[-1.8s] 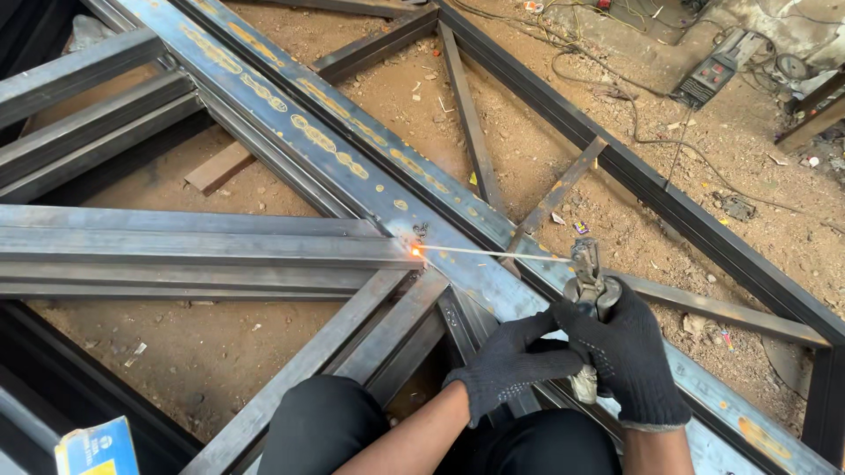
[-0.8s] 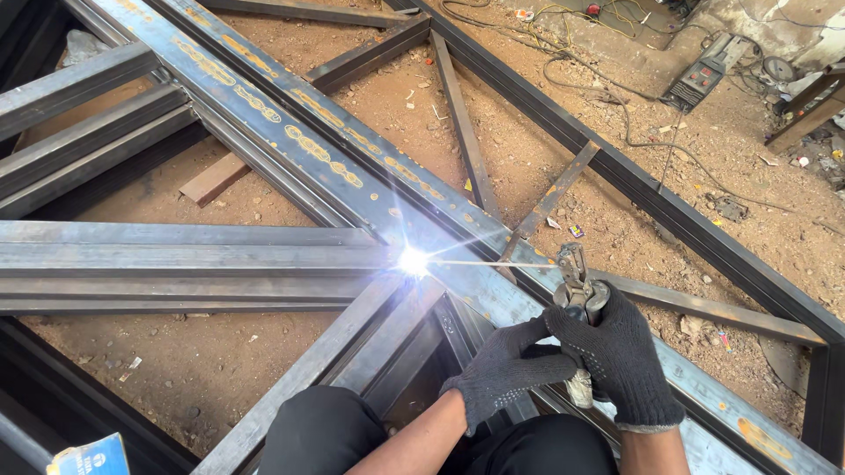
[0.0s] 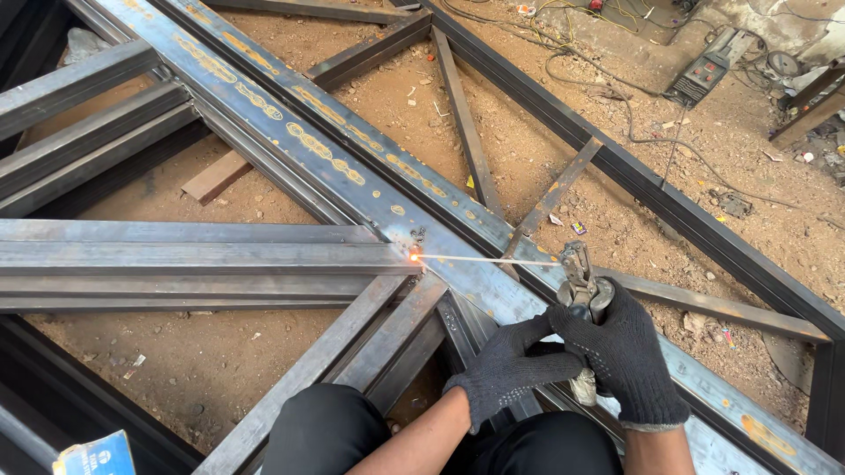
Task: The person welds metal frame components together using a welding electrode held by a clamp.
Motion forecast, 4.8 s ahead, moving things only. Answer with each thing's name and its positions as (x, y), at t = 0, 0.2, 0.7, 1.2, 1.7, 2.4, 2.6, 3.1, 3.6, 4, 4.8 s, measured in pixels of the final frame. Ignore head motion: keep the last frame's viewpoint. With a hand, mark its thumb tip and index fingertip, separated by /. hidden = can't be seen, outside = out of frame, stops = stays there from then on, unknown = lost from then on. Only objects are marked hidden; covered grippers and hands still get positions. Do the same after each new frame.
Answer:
left hand: (571, 368)/(576, 332) (572, 370)/(576, 335) (569, 365)/(575, 335) (568, 364)/(571, 315) (571, 370)/(572, 331) (573, 367)/(571, 332) (574, 367)/(573, 331) (567, 369)/(563, 327) stops
right hand: (555, 313)/(567, 306) (553, 313)/(564, 305) (552, 312)/(563, 305) (564, 306)/(572, 286) (555, 312)/(567, 307) stops

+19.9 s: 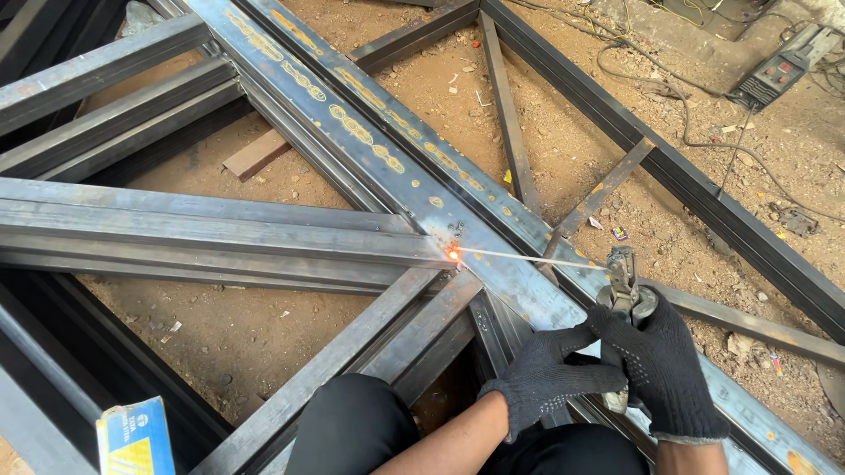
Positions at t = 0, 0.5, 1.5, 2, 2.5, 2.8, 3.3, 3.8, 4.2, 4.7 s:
left hand: (616, 380)/(614, 341) (615, 382)/(614, 348) (615, 383)/(617, 353) (617, 380)/(621, 361) stops

